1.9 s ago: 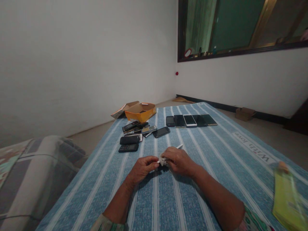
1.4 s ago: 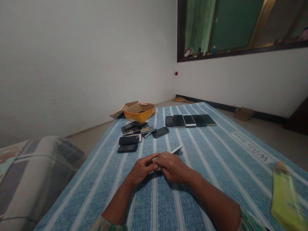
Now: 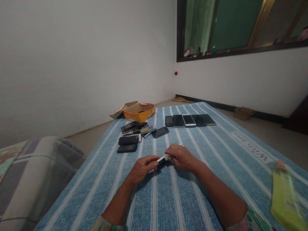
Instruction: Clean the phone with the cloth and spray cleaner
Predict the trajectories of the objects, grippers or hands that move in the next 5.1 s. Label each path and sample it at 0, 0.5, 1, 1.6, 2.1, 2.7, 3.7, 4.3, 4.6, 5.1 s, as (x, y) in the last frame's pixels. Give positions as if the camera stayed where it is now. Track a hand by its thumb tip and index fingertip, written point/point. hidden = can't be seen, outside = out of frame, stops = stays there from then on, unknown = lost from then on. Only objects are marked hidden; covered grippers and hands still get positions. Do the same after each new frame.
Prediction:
white smartphone with dark screen: (164, 160) (169, 157) (164, 161) (164, 160) (168, 157) (169, 156) (169, 157) (165, 160) stops
white cleaning cloth: (167, 158) (158, 166) (166, 160) (167, 158) (161, 163) (162, 162) (161, 164) (174, 160) (167, 161) (172, 162)
right hand: (172, 157)/(167, 159) (162, 167)/(156, 169) (171, 159)/(165, 161) (172, 158)/(167, 161) (165, 163)/(160, 165) (166, 162)/(162, 164) (164, 166)/(161, 169) (174, 156)/(168, 157) (169, 161)/(165, 163) (171, 158)/(166, 160)

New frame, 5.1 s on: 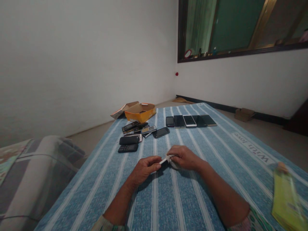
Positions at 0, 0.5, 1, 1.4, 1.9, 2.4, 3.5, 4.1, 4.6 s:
white smartphone with dark screen: (165, 162) (170, 157) (166, 161) (169, 158) (168, 159) (171, 158) (169, 160) stops
white cleaning cloth: (172, 162) (162, 164) (169, 162) (163, 163) (167, 164) (161, 166) (165, 165) (179, 160) (177, 159)
right hand: (172, 158)/(167, 160) (165, 164)/(162, 167) (169, 160)/(164, 162) (166, 163)/(162, 165) (169, 162)/(163, 164) (163, 168)/(160, 171) (168, 166)/(163, 168) (179, 152)/(174, 154) (176, 154)/(172, 157)

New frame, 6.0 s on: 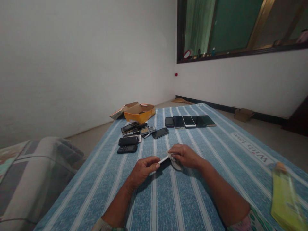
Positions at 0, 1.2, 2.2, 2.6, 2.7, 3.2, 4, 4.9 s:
white cleaning cloth: (175, 163) (177, 162) (176, 164) (178, 161) (177, 162) (175, 164) (174, 165) (161, 168)
right hand: (173, 156)/(168, 158) (174, 154)/(169, 155) (173, 155)/(167, 156) (176, 152)/(171, 154) (175, 154)/(171, 156) (173, 156)/(169, 158) (170, 158)/(167, 158) (160, 164)/(159, 164)

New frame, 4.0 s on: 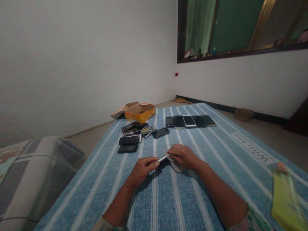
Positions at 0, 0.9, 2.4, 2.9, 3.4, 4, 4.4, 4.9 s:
white smartphone with dark screen: (164, 161) (168, 158) (164, 160) (166, 160) (165, 159) (164, 160) (157, 159) (160, 158)
white cleaning cloth: (175, 165) (161, 167) (177, 164) (170, 166) (178, 163) (179, 163) (164, 169) (174, 157)
right hand: (170, 157)/(168, 158) (161, 164)/(159, 164) (171, 154)/(170, 155) (165, 160)/(164, 161) (173, 153)/(171, 154) (173, 153)/(172, 155) (156, 157)/(158, 159) (167, 148)/(166, 150)

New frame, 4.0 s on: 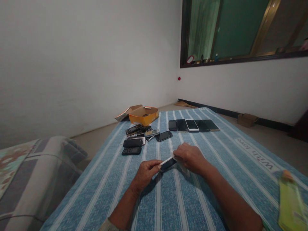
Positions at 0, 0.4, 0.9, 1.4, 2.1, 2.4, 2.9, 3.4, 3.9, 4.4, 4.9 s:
white smartphone with dark screen: (168, 163) (162, 162) (165, 161) (163, 160) (162, 162) (164, 160) (163, 160) (164, 160) (161, 163) (164, 161) (164, 160)
white cleaning cloth: (183, 167) (169, 172) (178, 160) (173, 162) (169, 164) (175, 160) (174, 163) (174, 162) (166, 169) (173, 164) (172, 158)
left hand: (163, 167)/(166, 166) (163, 164)/(165, 169) (161, 164)/(167, 162) (162, 163)/(167, 161) (159, 161)/(163, 159) (160, 160)/(164, 158) (160, 161)/(164, 159) (160, 162)/(164, 159) (159, 162)/(162, 166) (161, 162)/(165, 161) (160, 162)/(164, 164)
right hand: (177, 156)/(176, 158) (161, 160)/(162, 162) (172, 151)/(171, 153) (168, 150)/(168, 153) (161, 152)/(162, 155) (169, 150)/(169, 152) (166, 152)/(163, 153) (169, 150)/(165, 152) (160, 156)/(160, 158) (168, 150)/(166, 153) (169, 147)/(165, 149)

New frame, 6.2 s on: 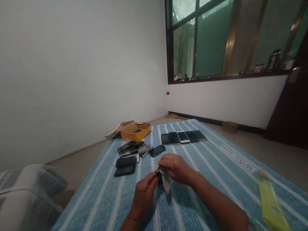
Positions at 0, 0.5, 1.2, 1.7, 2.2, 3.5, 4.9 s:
white smartphone with dark screen: (160, 176) (158, 177) (161, 173) (163, 172) (158, 170) (164, 174) (166, 172)
white cleaning cloth: (166, 180) (163, 183) (172, 175) (176, 174) (171, 180) (177, 177) (181, 166)
left hand: (158, 177)/(162, 176) (158, 177)/(159, 184) (158, 177)/(161, 177) (158, 177)/(161, 176) (158, 176)/(161, 171) (158, 174)/(160, 175) (159, 173)/(160, 176)
right hand: (163, 166)/(161, 170) (158, 170)/(158, 174) (169, 159)/(165, 162) (172, 161)/(168, 161) (166, 167)/(166, 171) (172, 168)/(173, 169) (181, 154)/(179, 156)

